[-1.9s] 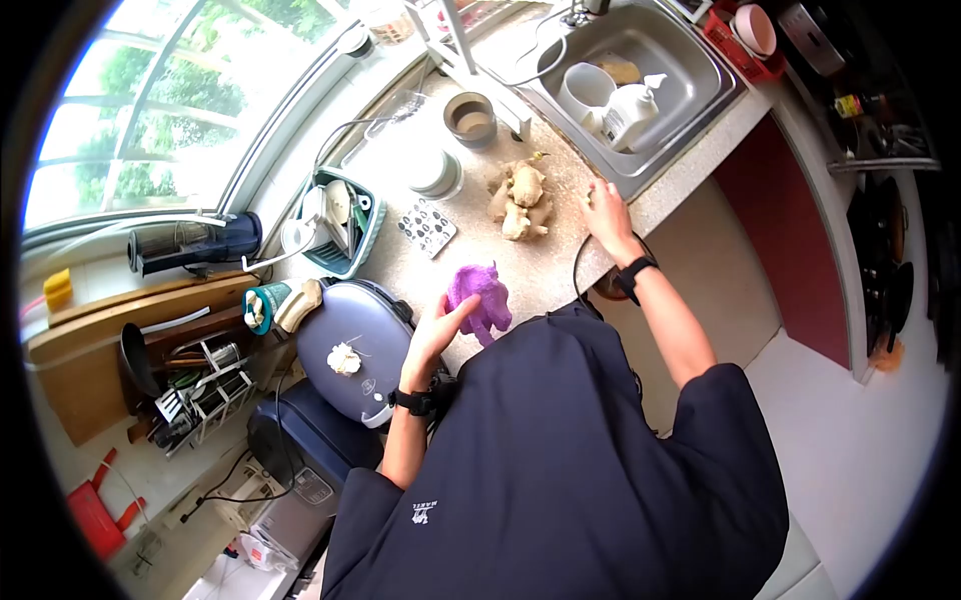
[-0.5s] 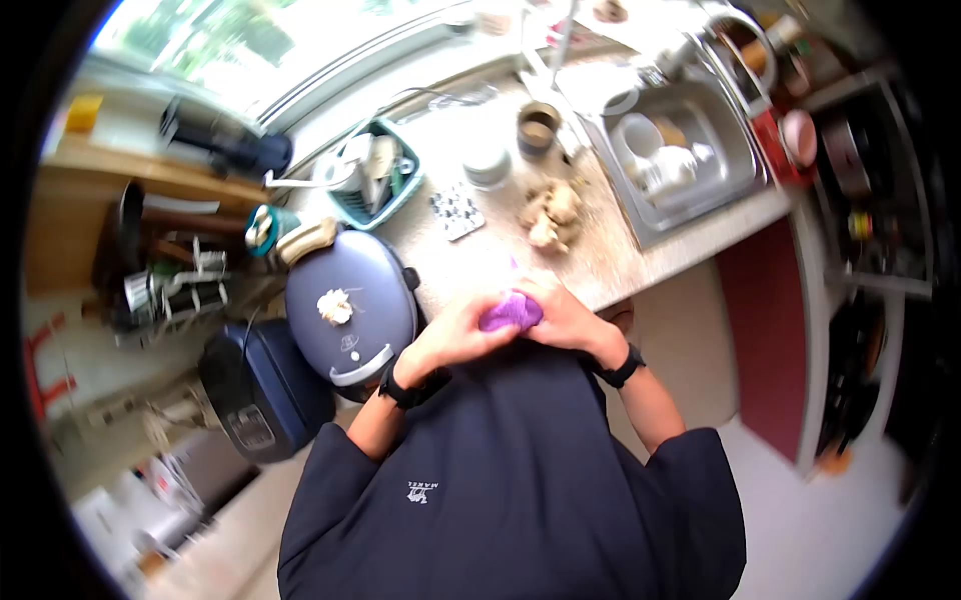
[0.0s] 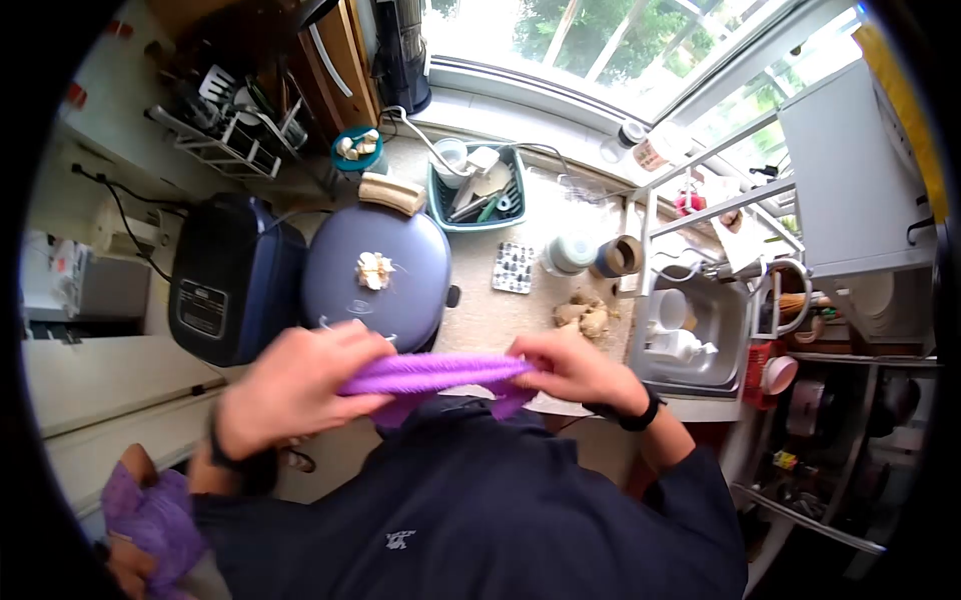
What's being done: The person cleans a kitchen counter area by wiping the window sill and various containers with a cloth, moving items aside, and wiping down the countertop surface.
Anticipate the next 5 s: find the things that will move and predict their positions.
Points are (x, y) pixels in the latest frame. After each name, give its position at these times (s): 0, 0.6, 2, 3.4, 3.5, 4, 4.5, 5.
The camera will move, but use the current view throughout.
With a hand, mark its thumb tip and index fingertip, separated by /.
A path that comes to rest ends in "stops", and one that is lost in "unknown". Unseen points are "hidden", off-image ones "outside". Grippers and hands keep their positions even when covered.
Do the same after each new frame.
purple cleaning cloth: (443, 375) (543, 64) (630, 132) (605, 253) (596, 252) (609, 245) (571, 192) (576, 81)
left hand: (381, 403)/(386, 358) (509, 48)/(514, 43) (412, 418)/(407, 390) (392, 411)/(406, 421) (352, 416)/(369, 424) (352, 426)/(339, 464) (532, 203)/(546, 124) (539, 61)/(542, 52)
right hand: (515, 383)/(513, 364) (581, 55)/(584, 59) (669, 102)/(655, 102) (647, 220)/(637, 214) (638, 221)/(629, 215) (641, 225)/(628, 223) (582, 156)/(590, 141) (607, 83)/(610, 79)

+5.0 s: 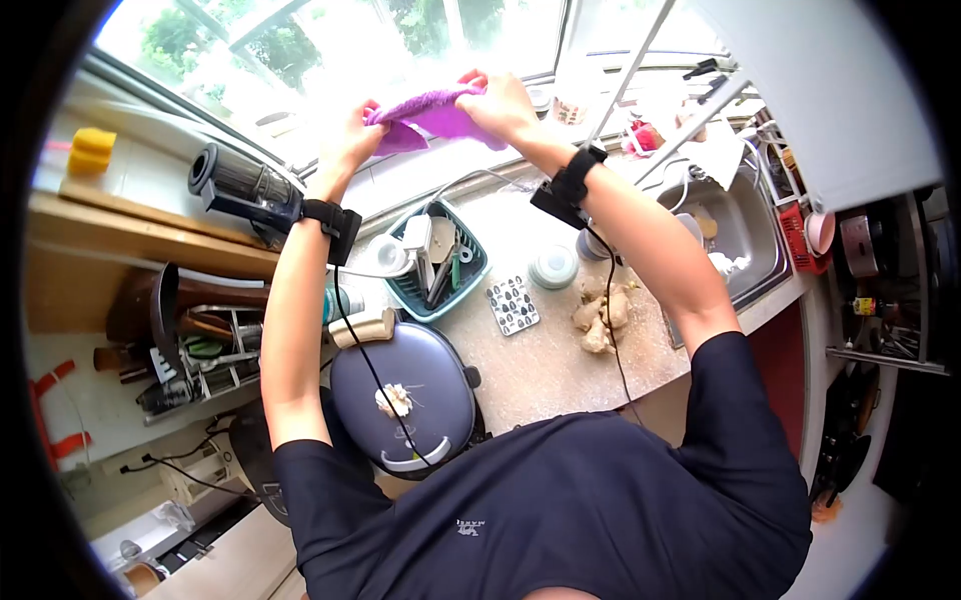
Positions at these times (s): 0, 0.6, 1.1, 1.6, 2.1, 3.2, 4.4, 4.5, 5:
purple cleaning cloth: (431, 117) (397, 173) (451, 168) (446, 161) (437, 161) (352, 197) (423, 175) (388, 183) (361, 209)
left hand: (383, 124)/(380, 109) (372, 196)/(370, 198) (415, 204)/(417, 189) (398, 201)/(392, 193) (403, 202)/(405, 190) (373, 226)/(360, 206) (376, 233)/(364, 241) (374, 238)/(361, 245) (363, 245)/(359, 256)
right hand: (460, 100)/(462, 89) (379, 210)/(376, 193) (477, 166)/(494, 142) (412, 167)/(423, 147) (416, 175)/(426, 146) (346, 204)/(335, 193) (401, 188)/(408, 182) (367, 206)/(372, 194) (349, 230)/(347, 222)

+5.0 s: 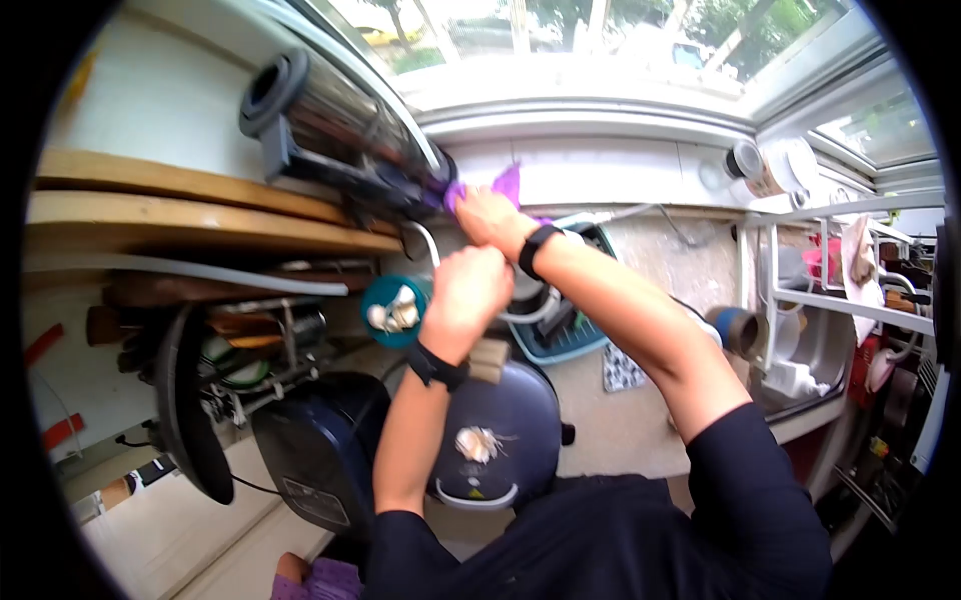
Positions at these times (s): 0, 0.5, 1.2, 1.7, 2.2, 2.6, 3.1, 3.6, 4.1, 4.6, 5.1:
purple cleaning cloth: (488, 192) (499, 197) (502, 191) (500, 190) (565, 178) (526, 192) (536, 185) (516, 197) (564, 204) (731, 342) (613, 166)
left hand: (505, 267)/(489, 274) (528, 274)/(499, 276) (515, 264)/(486, 265) (516, 251)/(493, 248) (574, 262)/(545, 241) (549, 264)/(516, 248) (523, 249)/(510, 233) (527, 253)/(514, 232) (530, 317)/(493, 243) (706, 353)/(722, 311) (641, 256)/(600, 199)
right hand: (466, 216)/(464, 201) (465, 229)/(459, 218) (467, 223)/(452, 209) (488, 231)/(463, 202) (561, 208)/(563, 200) (538, 215)/(543, 180) (542, 205)/(563, 167) (512, 217)/(524, 185) (597, 205)/(575, 193) (754, 365)/(738, 313) (608, 167)/(613, 160)

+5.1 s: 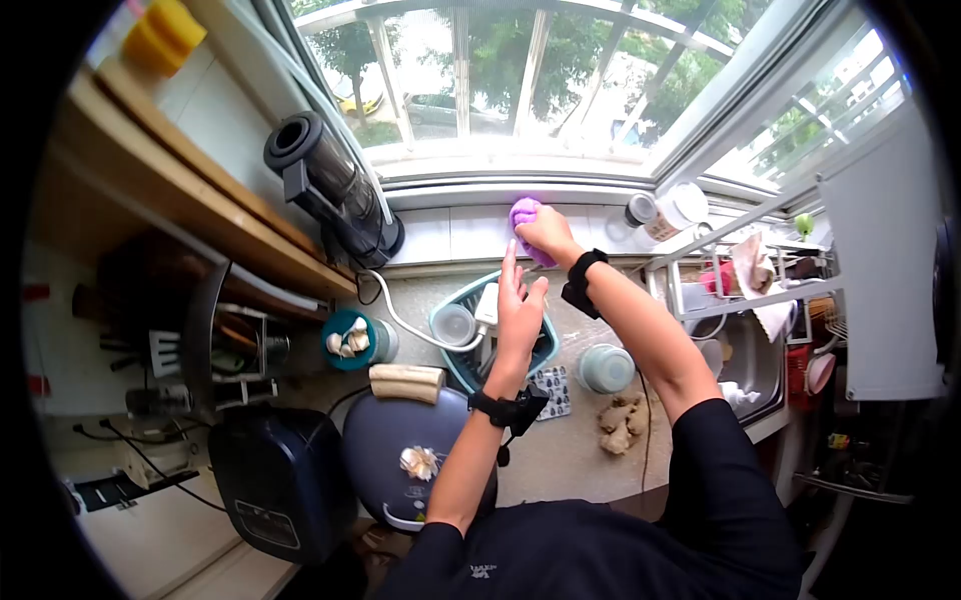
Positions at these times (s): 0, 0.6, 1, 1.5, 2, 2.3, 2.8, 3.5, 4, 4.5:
purple cleaning cloth: (529, 225) (424, 275) (532, 340) (656, 457) (676, 411) (677, 387) (686, 398) (717, 491) (713, 479) (717, 502)
clear bottle with dark grey lid: (635, 214) (635, 214) (635, 214) (635, 214) (635, 214) (642, 212) (634, 229) (658, 466) (659, 490) (668, 486)
left hand: (543, 281)/(512, 243) (482, 301)/(458, 270) (526, 347)/(515, 312) (745, 481)/(704, 434) (656, 240)/(658, 191) (652, 229)/(648, 195) (667, 245)/(647, 204) (678, 499)/(695, 458) (661, 519)/(692, 489) (676, 516)/(708, 478)
right hand: (524, 225)/(529, 220) (442, 281)/(430, 271) (547, 338)/(527, 314) (663, 449)/(661, 430) (684, 404)/(680, 384) (684, 380)/(677, 362) (696, 393)/(690, 372) (707, 503)/(721, 480) (707, 482)/(727, 464) (704, 509)/(726, 489)

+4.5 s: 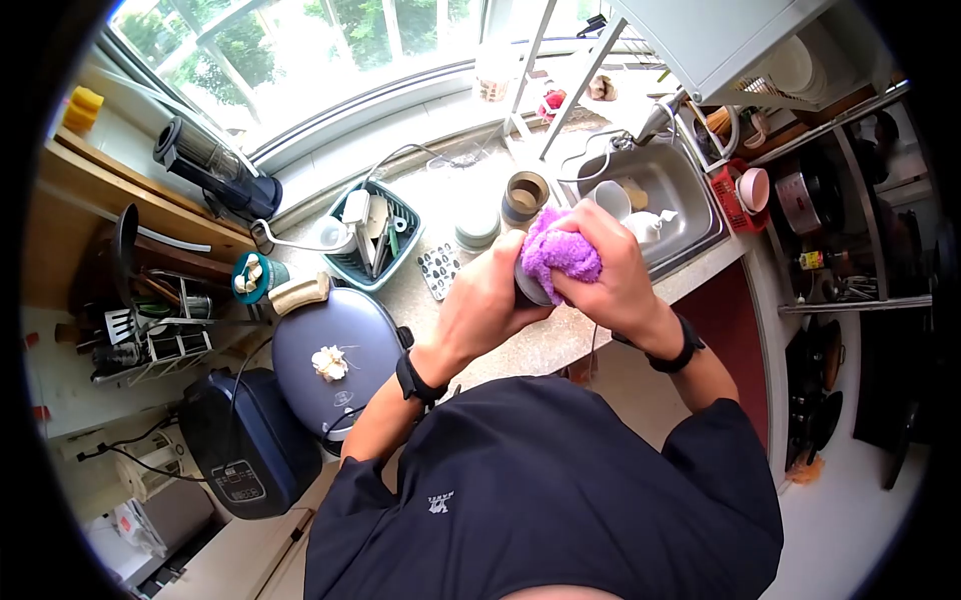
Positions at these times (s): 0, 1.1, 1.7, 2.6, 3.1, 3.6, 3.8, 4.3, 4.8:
purple cleaning cloth: (559, 255) (593, 231) (598, 258) (538, 318) (537, 321) (557, 320) (557, 316) (551, 299) (560, 269)
clear bottle with dark grey lid: (530, 282) (516, 300) (453, 291) (487, 278) (480, 288) (494, 304) stops
left hand: (547, 308)/(528, 228) (536, 328)/(508, 254) (438, 264)/(459, 237) (479, 273)/(481, 222) (507, 294)/(477, 252) (513, 312)/(496, 283) (510, 314)/(499, 283) (509, 326)/(498, 264) (502, 92)/(476, 45)
right hand: (552, 272)/(556, 232) (578, 241)/(578, 223) (592, 252)/(586, 244) (556, 290)/(502, 304) (527, 311)/(510, 297) (545, 305)/(539, 298) (545, 302)/(539, 294) (540, 289)/(532, 279) (552, 264)/(540, 254)

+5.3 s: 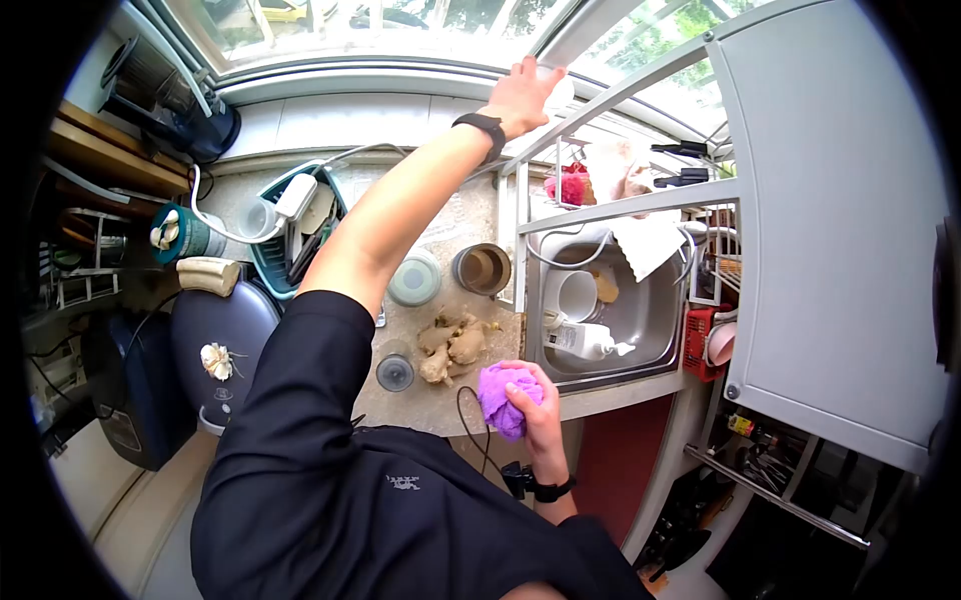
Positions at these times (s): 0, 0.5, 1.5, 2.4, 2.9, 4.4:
purple cleaning cloth: (508, 399) (481, 430) (285, 542) (328, 99) (393, 101) (463, 131)
white plastic jar with label: (553, 93) (404, 198) (351, 374) stops
left hand: (543, 117)/(563, 72) (394, 251)/(417, 155) (320, 521)/(280, 465) (307, 126)/(308, 124) (380, 128)/(387, 118) (383, 152)/(394, 133)
right hand: (506, 387)/(505, 365) (479, 416)/(478, 394) (304, 586)/(233, 467) (308, 116)/(312, 114) (393, 112)/(398, 110) (449, 135)/(461, 139)

